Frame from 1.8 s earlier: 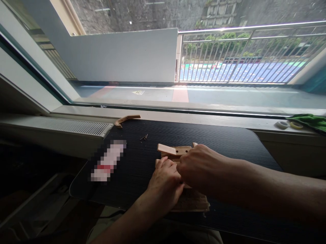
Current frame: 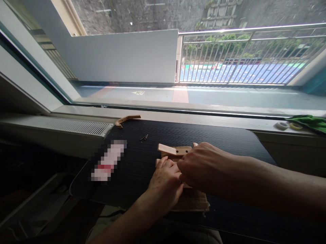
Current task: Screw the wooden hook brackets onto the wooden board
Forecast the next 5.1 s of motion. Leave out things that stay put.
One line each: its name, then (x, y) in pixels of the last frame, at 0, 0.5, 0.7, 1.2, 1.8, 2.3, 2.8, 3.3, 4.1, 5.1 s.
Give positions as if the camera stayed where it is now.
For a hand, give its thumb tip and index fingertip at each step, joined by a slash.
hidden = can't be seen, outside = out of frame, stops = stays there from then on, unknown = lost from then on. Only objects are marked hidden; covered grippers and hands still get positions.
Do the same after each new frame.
small dark screwdriver: hidden hidden (185, 177) (184, 175) (184, 176) hidden hidden hidden hidden (179, 178)
right hand: (187, 171)/(185, 174) (188, 173)/(186, 178) (191, 174)/(189, 178) (190, 172)/(192, 176) (188, 174)/(188, 177) (186, 174)/(185, 178) (184, 173)/(181, 179) (186, 174)/(186, 179) (184, 175)/(182, 179) (184, 174)/(179, 177)

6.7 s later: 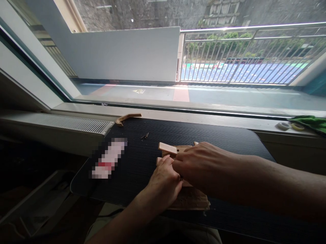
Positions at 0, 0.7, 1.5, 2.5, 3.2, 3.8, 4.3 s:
left hand: (179, 177)/(186, 169) (181, 178)/(186, 173) (181, 179)/(183, 178) (181, 179)/(186, 177) (178, 182)/(182, 180) (179, 177)/(184, 177) (183, 178)/(186, 177)
right hand: (188, 176)/(187, 179) (186, 171)/(180, 173) (184, 169)/(183, 171) (189, 171)/(185, 176) unknown

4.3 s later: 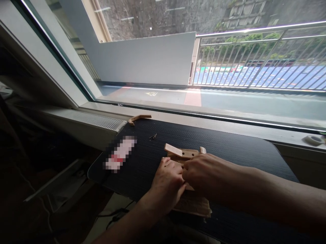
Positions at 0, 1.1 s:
right hand: (193, 179)/(196, 190) (190, 172)/(192, 180)

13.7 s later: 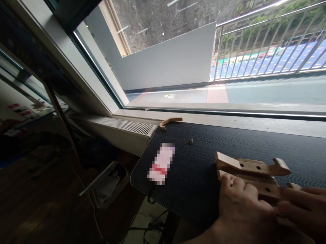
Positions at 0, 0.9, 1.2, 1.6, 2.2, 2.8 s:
left hand: (278, 219)/(263, 211) (274, 217)/(280, 215) (274, 215)/(292, 210) (272, 215)/(281, 216) (268, 214)/(287, 207) (267, 211)/(285, 209)

